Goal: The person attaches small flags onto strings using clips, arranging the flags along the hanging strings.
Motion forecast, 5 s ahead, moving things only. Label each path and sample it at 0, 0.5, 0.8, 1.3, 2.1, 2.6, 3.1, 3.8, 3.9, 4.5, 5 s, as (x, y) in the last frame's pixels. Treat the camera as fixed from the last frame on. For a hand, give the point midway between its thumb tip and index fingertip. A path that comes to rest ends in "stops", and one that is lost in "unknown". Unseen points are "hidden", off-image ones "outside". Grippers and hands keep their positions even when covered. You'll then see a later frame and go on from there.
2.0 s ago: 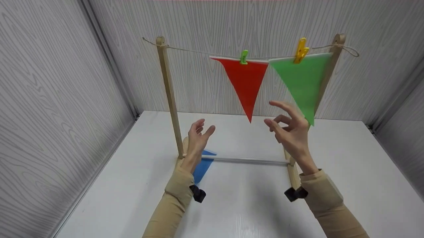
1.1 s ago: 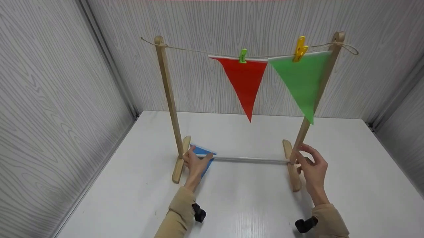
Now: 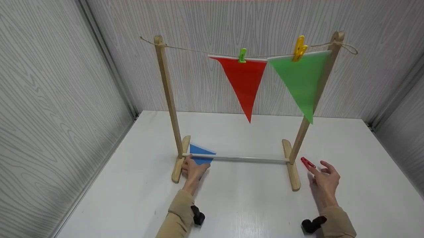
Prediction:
blue triangular flag: (201, 159) (201, 159) (205, 162) (210, 167) (211, 173) (209, 177) stops
left hand: (197, 156) (196, 161) (196, 162) (200, 162) (209, 164) (213, 167) (220, 164) (221, 166) (221, 167) (220, 166) (219, 163)

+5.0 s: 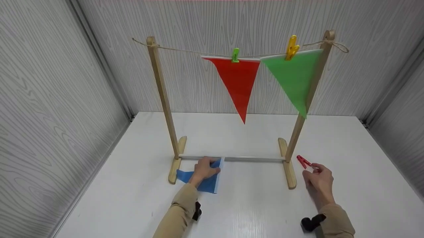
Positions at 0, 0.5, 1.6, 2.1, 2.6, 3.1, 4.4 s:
blue triangular flag: (206, 179) (209, 176) (214, 167) (215, 157) (215, 146) (211, 143) (201, 123)
red clothespin: (303, 161) (303, 161) (305, 160) (310, 154) (310, 154) (304, 151) (274, 127)
left hand: (216, 163) (213, 159) (206, 146) (199, 143) (193, 141) (190, 133) (171, 113)
right hand: (305, 166) (305, 164) (305, 161) (310, 154) (315, 149) (309, 145) (281, 123)

